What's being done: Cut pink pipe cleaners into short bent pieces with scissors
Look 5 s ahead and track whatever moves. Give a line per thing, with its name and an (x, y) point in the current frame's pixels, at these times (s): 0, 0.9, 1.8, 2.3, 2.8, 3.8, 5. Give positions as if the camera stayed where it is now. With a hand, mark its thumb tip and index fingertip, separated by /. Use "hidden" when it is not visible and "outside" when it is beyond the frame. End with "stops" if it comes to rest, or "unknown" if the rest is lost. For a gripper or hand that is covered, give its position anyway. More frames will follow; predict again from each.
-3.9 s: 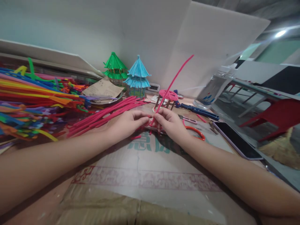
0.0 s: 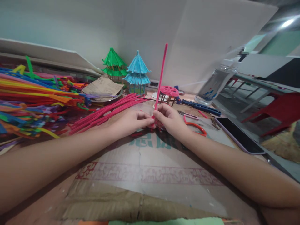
long pink pipe cleaner: (160, 83) (161, 81) (154, 86) (152, 81) (153, 81) (166, 83) (163, 85)
scissors with red and yellow handles: (189, 126) (189, 126) (189, 126) (179, 132) (182, 130) (188, 128) (190, 132)
left hand: (156, 121)/(155, 126) (156, 121)/(154, 126) (157, 122)/(154, 127) (156, 120)/(153, 125) (156, 119)/(152, 124) (158, 125)/(155, 130) (158, 127)/(157, 131)
right hand: (152, 111)/(156, 114) (152, 111)/(156, 113) (155, 107)/(157, 109) (182, 135)/(176, 125) unknown

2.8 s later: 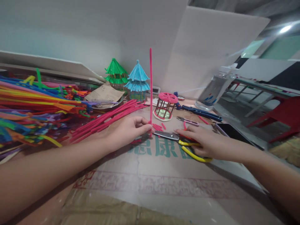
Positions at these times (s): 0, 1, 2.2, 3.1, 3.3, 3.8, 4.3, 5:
long pink pipe cleaner: (151, 89) (163, 91) (161, 93) (160, 94) (162, 93) (159, 96) (158, 100) (151, 108)
scissors with red and yellow handles: (181, 137) (187, 134) (189, 139) (188, 139) (188, 139) (187, 139) (186, 139) (183, 141)
left hand: (154, 126)/(151, 130) (157, 132)/(153, 137) (156, 134)/(156, 138) (156, 133)/(156, 137) (156, 134)/(156, 138) (156, 133)/(155, 137) (157, 131)/(155, 137) (148, 120)/(146, 122)

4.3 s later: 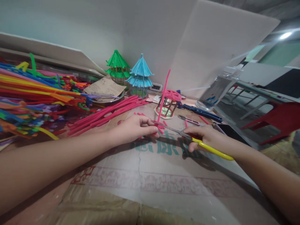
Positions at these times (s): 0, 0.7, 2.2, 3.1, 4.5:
long pink pipe cleaner: (163, 97) (155, 105) (152, 103) (151, 96) (164, 86)
scissors with red and yellow handles: (190, 138) (188, 140) (191, 147) stops
left hand: (161, 129)/(158, 134) (151, 117)/(149, 119) (147, 109)/(146, 113) (150, 111)/(151, 113) (160, 121)/(163, 123)
right hand: (186, 149)/(185, 143) (186, 152)/(183, 141) (156, 117)/(153, 115) (153, 124)/(148, 120) (146, 130)/(148, 135)

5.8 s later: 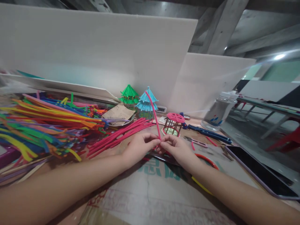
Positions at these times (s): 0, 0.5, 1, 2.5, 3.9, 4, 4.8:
long pink pipe cleaner: (155, 114) (156, 115) (160, 117) (160, 123) (173, 120) (174, 120) (169, 118)
left hand: (160, 141)/(160, 143) (161, 139)/(160, 143) (162, 141)/(160, 145) (164, 142)/(162, 148) (162, 142)/(161, 153) (163, 142)/(163, 152) (164, 147)/(164, 150)
right hand: (159, 142)/(161, 143) (158, 143)/(158, 146) (158, 144)/(159, 147) (158, 151)/(163, 149) (162, 140)/(165, 145) (162, 140)/(165, 145) (168, 143)/(167, 142)

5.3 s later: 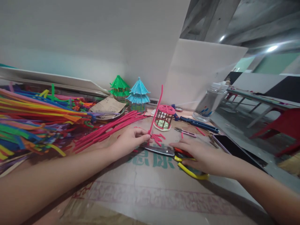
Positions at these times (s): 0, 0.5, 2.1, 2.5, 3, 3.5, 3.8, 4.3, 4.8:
long pink pipe cleaner: (157, 109) (151, 107) (164, 110) (167, 108) (167, 108) (167, 110) stops
scissors with red and yellow handles: (176, 155) (175, 152) (184, 146) stops
left hand: (152, 135)/(152, 141) (150, 131)/(149, 136) (154, 141)/(154, 145) (155, 142)/(155, 145) (156, 143)/(156, 147) (155, 143)/(155, 147) (155, 143)/(155, 146) (155, 143)/(156, 147) (155, 142)/(156, 144)
right hand: (182, 161)/(169, 147) (185, 156)/(168, 147) (180, 158)/(179, 149) (181, 160)/(176, 151) (180, 161)/(177, 153) stops

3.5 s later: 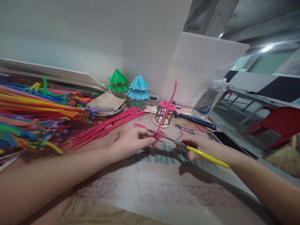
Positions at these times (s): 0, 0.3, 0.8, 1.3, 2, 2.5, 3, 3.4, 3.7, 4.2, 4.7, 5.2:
long pink pipe cleaner: (169, 106) (171, 106) (171, 106) (171, 107) (167, 122) (164, 132) (164, 132) (164, 132) (163, 130) (165, 125) (159, 115) (158, 114)
scissors with red and yellow handles: (185, 146) (186, 147) (186, 146) (186, 145) (185, 141) (174, 152) stops
short pink pipe cleaner piece: hidden hidden hidden hidden (151, 128) (145, 126) hidden hidden hidden hidden hidden hidden
left hand: (158, 140)/(157, 144) (158, 140)/(158, 142) (158, 140)/(158, 144) (157, 138)/(159, 141) (152, 131)/(151, 134) (146, 128)/(146, 129) (146, 129)/(147, 129) (151, 134)/(152, 136) (151, 133)/(153, 137) (153, 131)/(152, 134) (154, 135)/(155, 135) (153, 136)/(154, 139)
right hand: (183, 158)/(179, 150) (186, 159)/(179, 149) (185, 159)/(179, 150) (185, 158)/(179, 149) (180, 152)/(178, 145) (180, 159)/(169, 149) (177, 142)/(174, 139) (177, 133)/(174, 131) (176, 127)/(175, 127) (172, 123)/(168, 121) (165, 115)/(159, 112) (153, 129)/(153, 130)

